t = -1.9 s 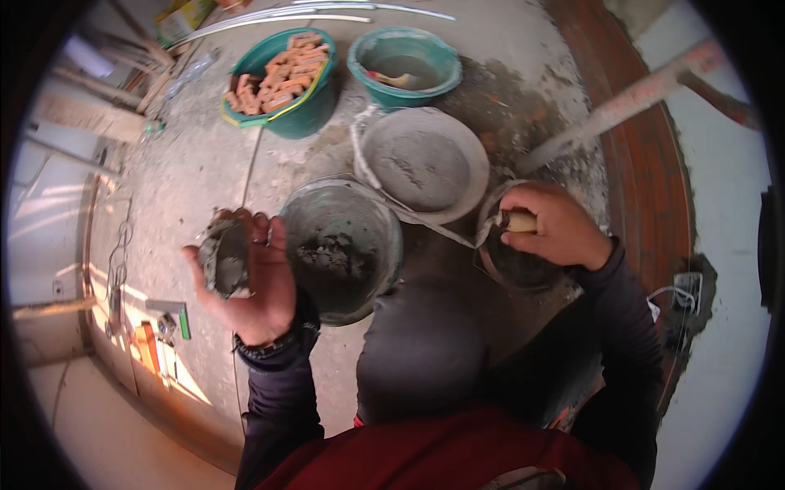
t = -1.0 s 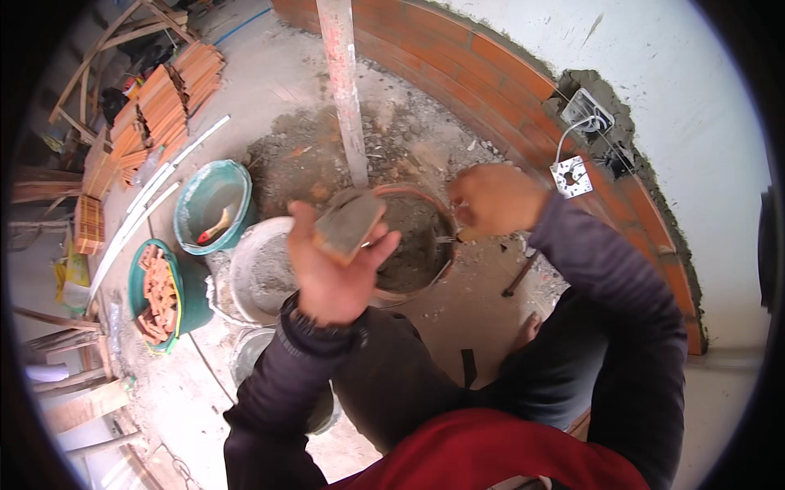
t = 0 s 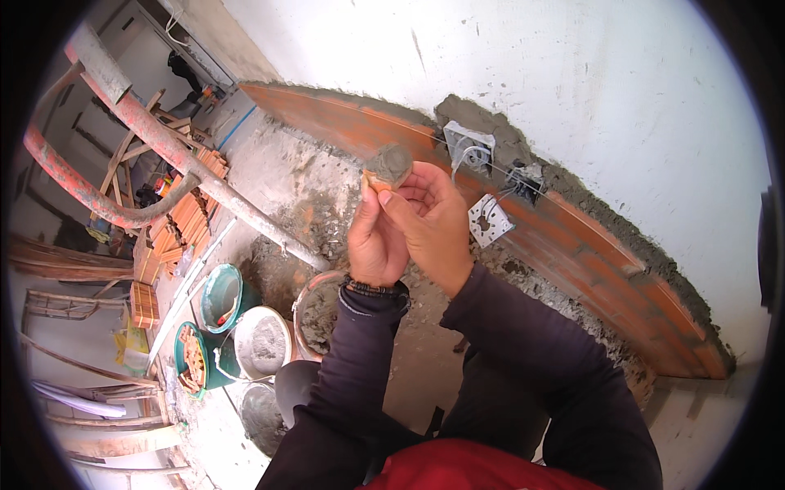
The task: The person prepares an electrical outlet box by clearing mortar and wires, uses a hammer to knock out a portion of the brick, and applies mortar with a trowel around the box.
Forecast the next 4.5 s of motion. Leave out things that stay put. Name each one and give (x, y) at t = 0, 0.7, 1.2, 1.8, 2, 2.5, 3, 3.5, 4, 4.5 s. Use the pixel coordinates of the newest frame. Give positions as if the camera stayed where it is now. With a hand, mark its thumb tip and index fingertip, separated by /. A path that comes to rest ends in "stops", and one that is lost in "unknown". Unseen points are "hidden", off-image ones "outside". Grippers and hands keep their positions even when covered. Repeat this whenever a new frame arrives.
small orange brick piece with mortar: (386, 169) (446, 166) (425, 155) (455, 185) (454, 189) (452, 194) (447, 172) (450, 157) (453, 151) (451, 148)
left hand: (354, 184)/(394, 165) (457, 181)/(436, 155) (445, 171)/(387, 154) (416, 191)/(454, 169) (420, 195)/(454, 177) (428, 202)/(448, 182) (440, 182)/(438, 174) (447, 162)/(437, 165) (449, 154)/(439, 165) (452, 147)/(444, 156)
right hand: (382, 198)/(399, 168) (468, 202)/(472, 180) (439, 178)/(450, 153) (463, 194)/(461, 175) (466, 195)/(461, 182) (473, 195)/(464, 186) (474, 217)/(470, 215) (477, 229)/(475, 229) stops

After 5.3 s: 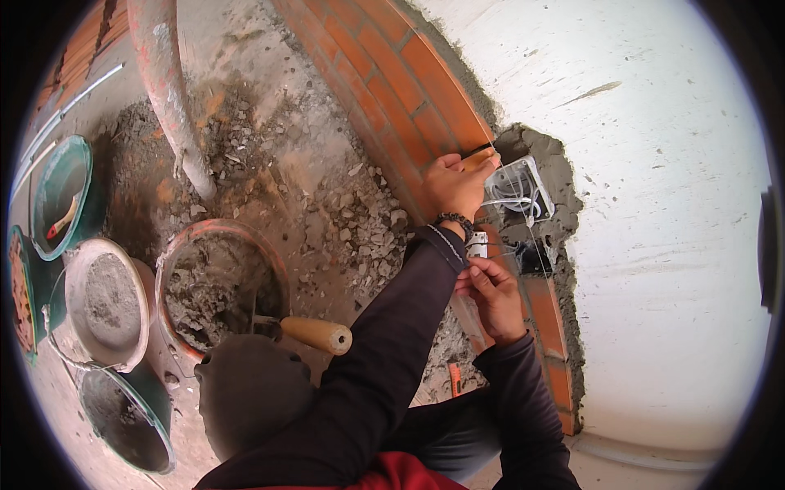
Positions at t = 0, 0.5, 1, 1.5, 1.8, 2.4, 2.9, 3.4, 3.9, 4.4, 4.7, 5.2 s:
claw hammer with orange and black handle: hidden hidden hidden hidden hidden hidden hidden hidden (551, 424) (474, 356) (455, 345) (444, 340)
left hand: (493, 157)/(462, 159) (495, 158)/(464, 164) (486, 156)/(466, 161) (486, 158)/(464, 159) (480, 154)/(457, 152) (479, 159)/(459, 153) (474, 155)/(451, 149) (465, 151)/(456, 153) (473, 160)/(461, 154) (479, 163)/(467, 161) stops
right hand: (475, 269)/(464, 260) (475, 268)/(467, 259) (483, 271)/(476, 262) (483, 276)/(476, 267) (496, 294)/(492, 286) (445, 397)/(450, 395) (430, 400)/(435, 396) (443, 440)/(444, 431) (592, 479)/(594, 464) (525, 364)/(528, 346) (481, 358)/(478, 338) (467, 361)/(468, 348)

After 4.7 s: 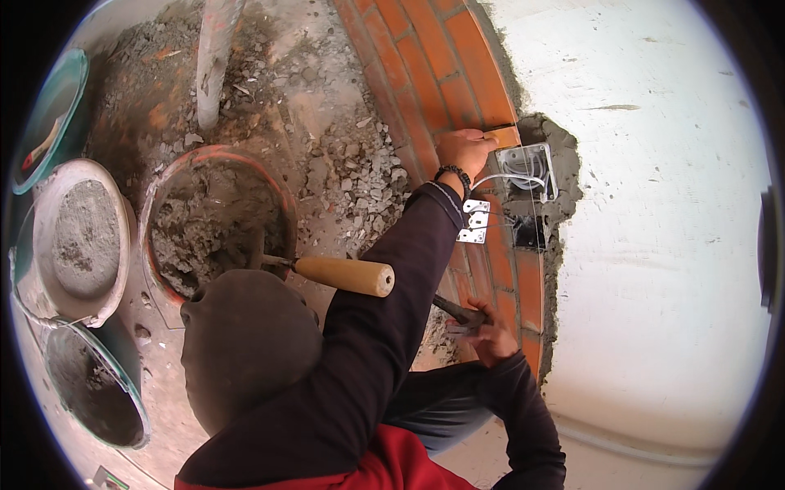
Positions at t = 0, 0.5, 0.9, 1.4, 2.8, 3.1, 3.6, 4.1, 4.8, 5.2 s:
claw hammer with orange and black handle: (446, 306) (436, 301) (507, 317) (516, 245) (504, 234) (499, 239) (504, 234) (503, 233) (484, 239) (489, 251)
left hand: (494, 141)/(480, 136) (495, 140)/(479, 136) (488, 133)/(480, 133) (463, 109)/(478, 131) (464, 100)/(483, 132) (466, 100)/(479, 132) (455, 97)/(485, 133) (449, 97)/(482, 132) (542, 111)/(553, 93) (475, 125)/(520, 127)
right hand: (471, 321)/(468, 302) (456, 324)/(459, 310) (535, 388)/(534, 379) (505, 331)/(506, 324) (492, 312)/(498, 306) (494, 316)/(496, 307) (495, 315)/(499, 303) (490, 313)/(499, 302) (481, 323)/(486, 312) (479, 349)/(485, 336)

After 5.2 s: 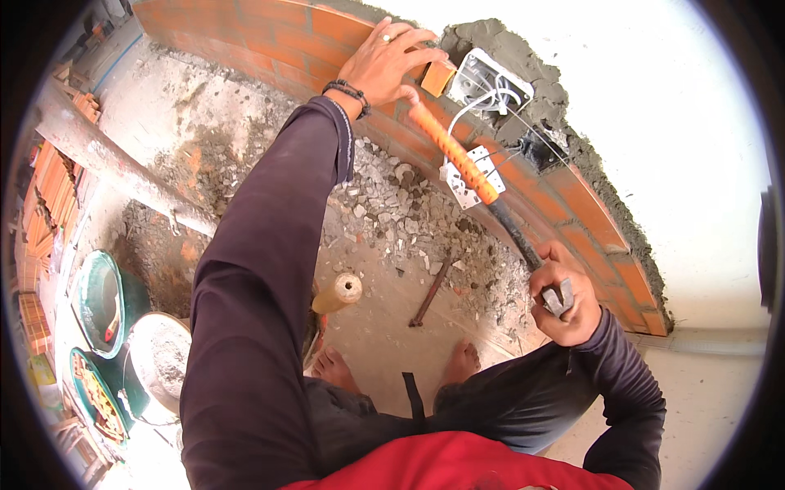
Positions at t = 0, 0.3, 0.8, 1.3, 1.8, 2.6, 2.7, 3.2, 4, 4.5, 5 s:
claw hammer with orange and black handle: (493, 201) (462, 216) (387, 220) (378, 180) (363, 164) (461, 192) (459, 197) (464, 190) (474, 206) (477, 214) (483, 210)
left hand: (412, 86)/(445, 55) (426, 78)/(442, 52) (429, 75)/(444, 56) (450, 66)/(442, 53) (445, 65)/(437, 53) (422, 71)/(447, 47) (421, 64)/(443, 47) (408, 72)/(443, 57) (429, 80)/(441, 57) (438, 84)/(439, 61) (438, 81)/(441, 63)
right hand: (537, 314)/(534, 299) (477, 389)/(482, 336) (392, 372)/(387, 330) (334, 305)/(337, 274) (294, 301)/(318, 261) (484, 326)/(475, 306) (490, 325)/(480, 306) (501, 308)/(495, 289) (489, 329)/(489, 312) (491, 333)/(492, 320) (499, 336)/(498, 320)

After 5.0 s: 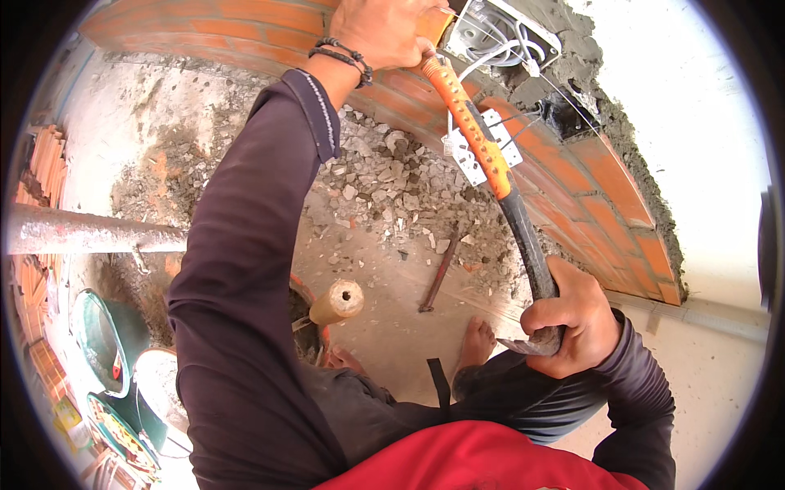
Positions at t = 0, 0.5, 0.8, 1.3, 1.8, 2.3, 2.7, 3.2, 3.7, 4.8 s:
claw hammer with orange and black handle: (507, 196) (492, 206) (370, 178) (340, 151) (314, 160) (347, 149) (342, 158) (336, 168) (360, 150) (368, 162)
left hand: (434, 31)/(437, 9) (424, 23)/outside outside (419, 20)/(433, 0) (437, 18)/(427, 5) (439, 18)/(428, 3) (439, 16)/(431, 4) (436, 18)/(428, 4) (438, 19)/(430, 6) (445, 24)/(434, 6)
right hand: (528, 347)/(529, 336) (508, 394)/(511, 367) (267, 404)/(282, 348) (226, 305)/(244, 265) (235, 315)/(240, 282) (256, 303)/(265, 266) (258, 312)/(265, 278) (261, 329)/(267, 299) (271, 312)/(279, 279) (302, 328)/(309, 291)

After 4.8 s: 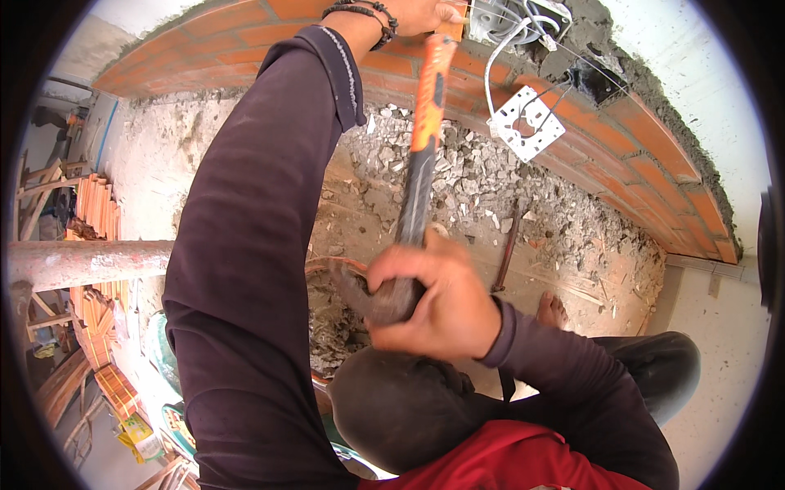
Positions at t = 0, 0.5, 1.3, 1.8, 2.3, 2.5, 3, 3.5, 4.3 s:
claw hammer with orange and black handle: (422, 156) (429, 149) (435, 150) (433, 150) (434, 148) (431, 159) (438, 144) (431, 148) (559, 143)
left hand: (458, 14)/outside (455, 12)/outside (452, 11)/outside (448, 10)/outside (445, 10)/outside (447, 9)/outside (451, 11)/outside (447, 10)/outside (356, 149)/(394, 111)
right hand: (381, 313)/(385, 278) (393, 313)/(394, 281) (404, 315)/(404, 283) (402, 323)/(402, 290) (410, 309)/(414, 272) (407, 329)/(407, 296) (414, 306)/(413, 268) (418, 317)/(419, 283) (632, 242)/(604, 175)

